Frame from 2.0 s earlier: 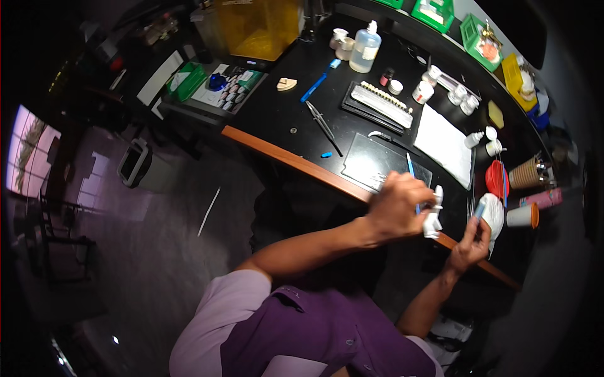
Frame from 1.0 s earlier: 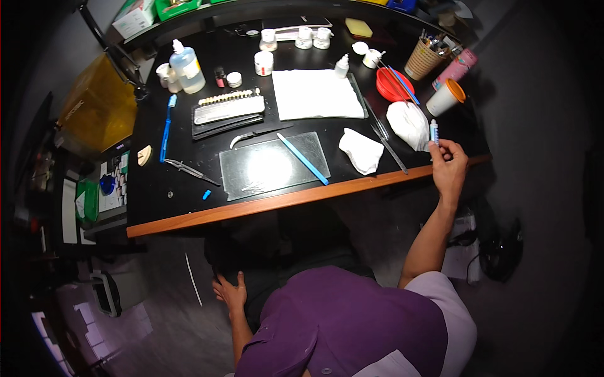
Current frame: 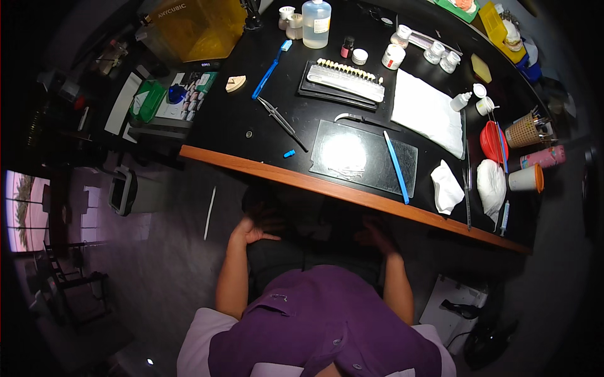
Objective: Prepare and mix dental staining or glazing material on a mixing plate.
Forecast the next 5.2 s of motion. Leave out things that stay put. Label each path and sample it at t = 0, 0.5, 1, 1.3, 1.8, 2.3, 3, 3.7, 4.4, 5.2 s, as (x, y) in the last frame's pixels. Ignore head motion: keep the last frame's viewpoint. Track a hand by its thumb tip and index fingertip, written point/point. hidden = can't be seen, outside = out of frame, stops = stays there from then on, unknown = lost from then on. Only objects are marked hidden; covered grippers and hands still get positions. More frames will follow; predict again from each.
metal locking forceps: (281, 122) (281, 122) (281, 122) (281, 122) (281, 122) (283, 107) (285, 84) (316, 211) (275, 218) (304, 235)
metal scalpel: (467, 201) (467, 201) (467, 201) (467, 201) (467, 201) (465, 195) (463, 189) (398, 156) (406, 176) (406, 176)
left hand: (261, 203)/(279, 207) (281, 213)/(256, 191) (275, 211)/(256, 192) (261, 195)/(257, 194) (258, 140)/(255, 140) (286, 120)/(273, 109) (289, 91)/(280, 87) (316, 232)/(308, 234) (274, 237)/(265, 236) (305, 254)/(298, 253)
right hand: (362, 223)/(355, 222) (343, 215)/(360, 206) (343, 271)/(333, 259) (420, 184)/(421, 182) (397, 177)/(403, 177) (437, 192)/(441, 191) (464, 205)/(468, 205) (406, 175)/(411, 177) (536, 208)/(551, 186) (543, 198)/(551, 175)

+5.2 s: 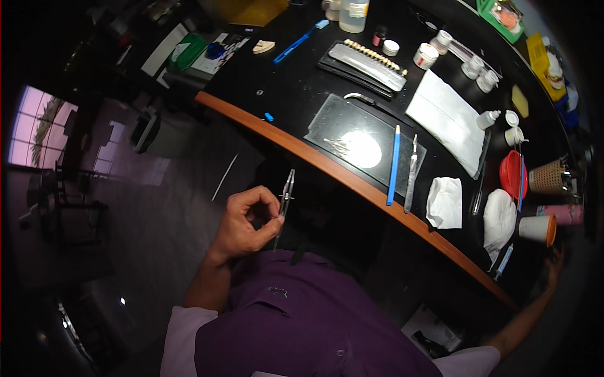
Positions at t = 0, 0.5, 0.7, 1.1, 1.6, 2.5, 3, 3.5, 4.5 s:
metal locking forceps: (285, 202) (319, 200) (402, 236) (405, 218) (472, 213) (475, 231) stops
left hand: (279, 220)/(271, 216) (308, 228)/(300, 222) (383, 251)/(380, 236) (339, 204)/(341, 193) (259, 95)/(255, 84) (254, 86)/(250, 87) (242, 87)/(242, 86) (244, 87)/(243, 86) (250, 85)/(247, 86)
right hand: (547, 260)/(562, 239) (552, 258)/(557, 247) (385, 273)/(393, 245) (404, 242)/(395, 232) (468, 236)/(473, 230) (534, 279)/(542, 273) (536, 262)/(561, 242) (538, 263)/(560, 243) (576, 248)/(583, 236)

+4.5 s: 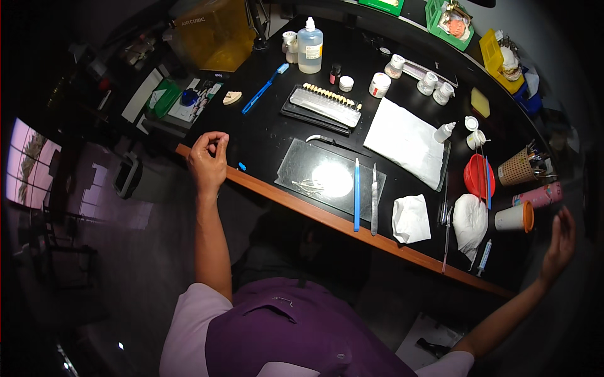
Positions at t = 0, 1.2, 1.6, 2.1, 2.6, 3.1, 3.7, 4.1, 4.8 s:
beige dental model: (232, 97) (232, 97) (232, 97) (232, 97) (237, 97) (372, 162) (415, 214) (435, 241) (435, 241)
small dental crown: hidden hidden (369, 228) (371, 232) (362, 221) (457, 264) (450, 253) (442, 247) hidden
left hand: (226, 136)/(223, 136) (319, 212)/(325, 200) (363, 233)/(382, 212) (291, 186)/(294, 175) (242, 103)/(236, 87) (364, 167)/(370, 149) (428, 242)/(430, 234) (360, 213)/(366, 198) (277, 172)/(291, 142)
right hand: (559, 222)/(564, 208) (383, 237)/(386, 230) (370, 237)/(373, 228) (387, 238)/(385, 235) (377, 227)/(377, 225) (452, 265)/(453, 263) (446, 255)/(448, 252) (445, 250)/(446, 246) (438, 251)/(441, 244)

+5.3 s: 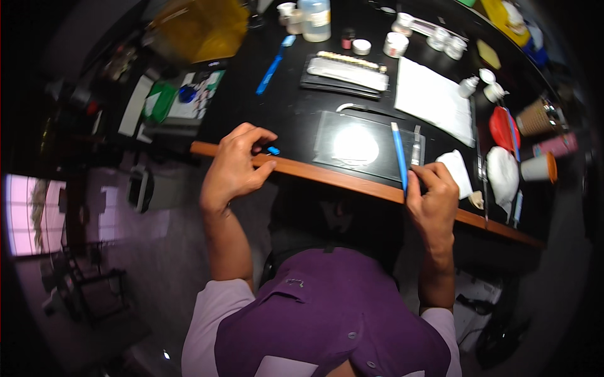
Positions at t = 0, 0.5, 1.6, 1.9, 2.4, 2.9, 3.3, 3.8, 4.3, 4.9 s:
firing paste syringe: (517, 208) (517, 208) (408, 203) (388, 197) (389, 216) (406, 183) (407, 181) (404, 183) (430, 176) (369, 167)
small blue cap: (273, 151) (285, 144) (353, 189) (357, 187) (364, 209) (385, 165) (388, 162) (383, 165) (420, 150) (349, 145)
metal scalpel: (416, 151) (409, 163) (409, 163) (409, 163) (409, 163) (409, 163) (409, 163) (409, 163) (409, 163) (348, 155)
blue-handled tool: (400, 158) (400, 158) (400, 158) (400, 158) (400, 158) (400, 158) (400, 158) (400, 158) (400, 158) (345, 150)
curved metal tweezers: (365, 109) (365, 109) (365, 109) (365, 109) (365, 109) (365, 109) (371, 111) (368, 131) (389, 162) (337, 143)
glass mixing plate: (369, 148) (369, 148) (369, 148) (369, 148) (369, 148) (369, 148) (369, 148) (369, 148) (369, 148) (316, 137)
pile of small metal pins: (351, 162) (351, 162) (351, 162) (351, 162) (351, 162) (351, 162) (351, 162) hidden hidden (294, 144)
left hand: (271, 161)/(272, 138) (282, 146)/(280, 141) (348, 189)/(346, 180) (349, 193)/(352, 183) (352, 210)/(359, 208) (320, 142)/(313, 119) (354, 113)/(350, 103) (359, 145)/(349, 142) (356, 146)/(348, 142) (277, 121)/(270, 107)
right hand: (411, 174)/(414, 167) (421, 174)/(423, 166) (440, 210)/(446, 197) (404, 211)/(406, 197) (406, 223)/(404, 215) (425, 190)/(423, 179) (426, 186)/(420, 182) (424, 187)/(418, 185) (447, 186)/(423, 185) (392, 168)/(372, 173)

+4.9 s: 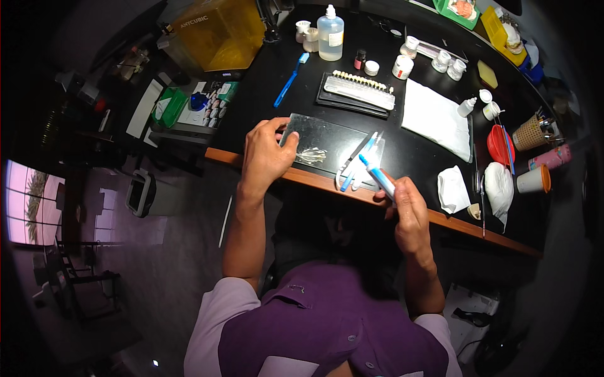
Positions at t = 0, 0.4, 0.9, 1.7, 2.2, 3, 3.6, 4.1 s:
crumpled white tissue: (453, 189) (453, 189) (453, 189) (453, 189) (453, 189) (452, 184) (362, 167) (276, 121)
firing paste syringe: (381, 179) (319, 168) (299, 133) (304, 107) (308, 87) (337, 152) (238, 126) (213, 170)
small blue cap: (363, 159) (294, 156) (274, 124) (283, 95) (292, 75) (316, 138) hidden hidden
metal scalpel: (363, 168) (314, 153) (301, 124) (316, 97) (321, 93) (329, 86) stops
blue-handled tool: (359, 164) (308, 150) (295, 123) (310, 99) (326, 82) stops
curved metal tweezers: (351, 157) (299, 148) (287, 122) (303, 100) (307, 93) (315, 82) stops
glass mixing plate: (331, 151) (284, 141) (271, 121) (285, 95) (300, 79) stops
pile of small metal pins: (311, 156) (262, 148) (253, 130) (267, 103) (285, 86) stops
left hand: (295, 133)/(288, 119) (248, 128)/(242, 120) (237, 117)/(231, 111) (255, 94)/(252, 88) (267, 82)/(265, 76) (318, 151)/(325, 132) (238, 136)/(238, 124) (211, 177)/(207, 169)
right hand: (402, 182)/(381, 186) (341, 167)/(337, 180) (315, 130)/(318, 144) (321, 106)/(323, 123) (322, 89)/(323, 102) (421, 193)/(444, 176) (315, 203)/(349, 164) (302, 139)/(282, 115)

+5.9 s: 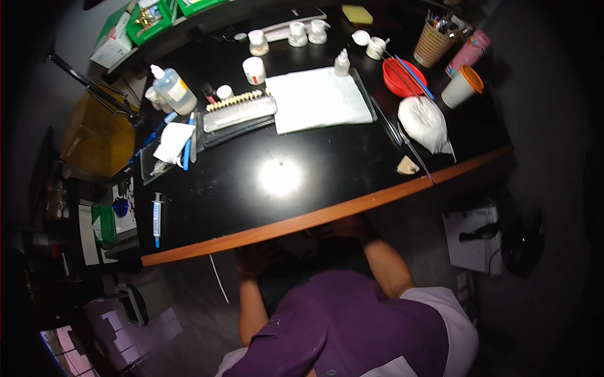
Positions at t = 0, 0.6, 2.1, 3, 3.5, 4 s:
glass slab covered with white paper towel: (320, 99) (320, 99) (320, 99) (311, 97) (305, 94) (298, 86)
small white dropper bottle: (342, 64) (342, 64) (342, 64) (342, 64) (325, 58) (319, 50)
left hand: (278, 254)/(269, 237) (274, 256)/(249, 245) (235, 261)/(254, 258) (246, 135)/(252, 84) (247, 136)/(248, 86) (250, 144)/(255, 91)
right hand: (337, 204)/(323, 211) (317, 230)/(322, 220) (343, 228)/(337, 228) (338, 125)/(339, 120) (338, 111)/(339, 110) (335, 101)/(337, 98)

